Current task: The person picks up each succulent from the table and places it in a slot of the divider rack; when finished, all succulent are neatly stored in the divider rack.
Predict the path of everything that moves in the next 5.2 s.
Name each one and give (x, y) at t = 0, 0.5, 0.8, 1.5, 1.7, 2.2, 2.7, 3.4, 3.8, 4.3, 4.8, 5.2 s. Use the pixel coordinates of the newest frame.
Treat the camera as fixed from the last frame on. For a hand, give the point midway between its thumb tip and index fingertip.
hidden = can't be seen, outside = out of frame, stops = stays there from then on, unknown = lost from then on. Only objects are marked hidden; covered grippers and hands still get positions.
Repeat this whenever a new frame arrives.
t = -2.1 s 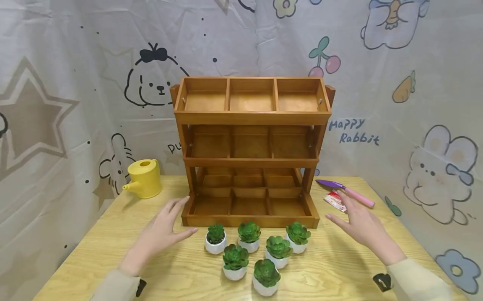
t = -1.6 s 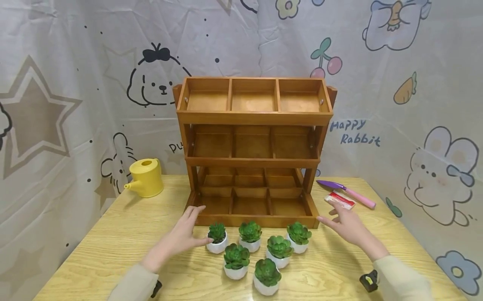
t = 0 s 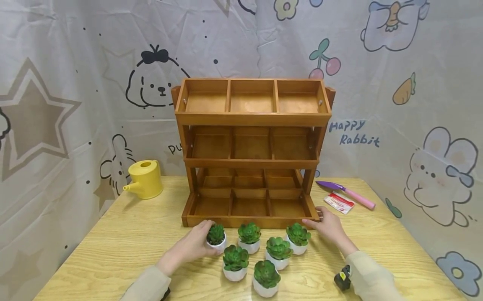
small dark green succulent in white pot: (216, 239) (216, 239) (216, 238) (215, 240) (213, 231) (211, 205) (213, 202) (215, 203) stops
left hand: (220, 237) (220, 238) (220, 236) (218, 238) (216, 229) (213, 203) (215, 200) (216, 204) stops

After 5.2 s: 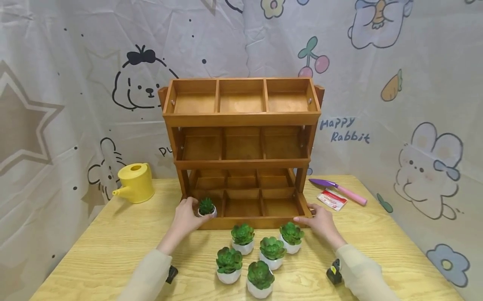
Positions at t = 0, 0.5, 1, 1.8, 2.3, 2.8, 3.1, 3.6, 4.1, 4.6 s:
green rosette succulent in white pot: (229, 264) (229, 264) (229, 264) (228, 265) (223, 266) (219, 260) (214, 253) (213, 240) (219, 225) (228, 211)
left hand: (206, 208) (216, 250) (227, 262) (231, 265) (225, 266) (220, 261) (216, 253) (216, 236) (221, 223) (231, 209)

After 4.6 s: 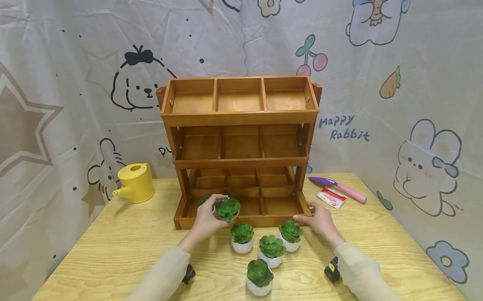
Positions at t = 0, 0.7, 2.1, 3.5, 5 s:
green rosette succulent in white pot: (227, 210) (242, 202) (244, 201) (244, 204) (245, 206)
left hand: (230, 208) (243, 201) (245, 202) stops

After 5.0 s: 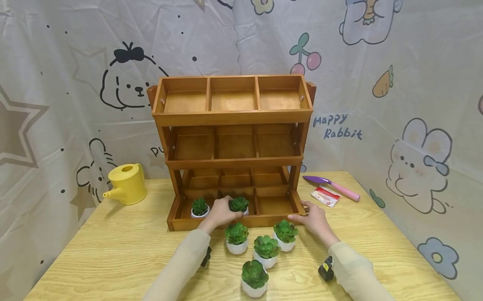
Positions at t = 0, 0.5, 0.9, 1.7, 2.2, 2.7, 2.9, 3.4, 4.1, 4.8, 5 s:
green rosette succulent in white pot: (237, 238) (237, 238) (237, 238) (237, 238) (236, 238) (236, 237) (237, 237) (236, 237) (244, 229) (257, 221) (262, 218)
left hand: (238, 206) (238, 205) (232, 205) (233, 234) (239, 236) (239, 236) (238, 236) (238, 236) (246, 229) (260, 219) (264, 216)

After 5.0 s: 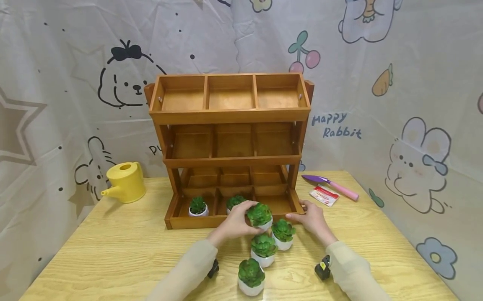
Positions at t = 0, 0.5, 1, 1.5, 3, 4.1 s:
green rosette succulent in white pot: (260, 217) (266, 208) (270, 202) (274, 200) (278, 201) (279, 203)
left hand: (262, 215) (268, 206) (271, 201) (274, 199) (275, 201) (277, 203)

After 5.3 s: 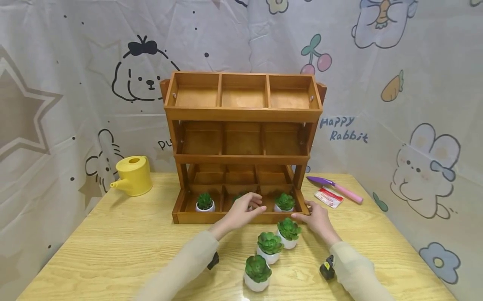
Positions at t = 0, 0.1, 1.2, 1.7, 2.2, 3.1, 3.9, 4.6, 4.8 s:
green rosette succulent in white pot: (257, 273) (257, 273) (257, 273) (257, 273) (256, 273) (240, 248) (212, 186) (196, 148) (197, 145)
left hand: (263, 201) (261, 208) (258, 270) (258, 270) (258, 270) (242, 246) (216, 186) (200, 148) (201, 144)

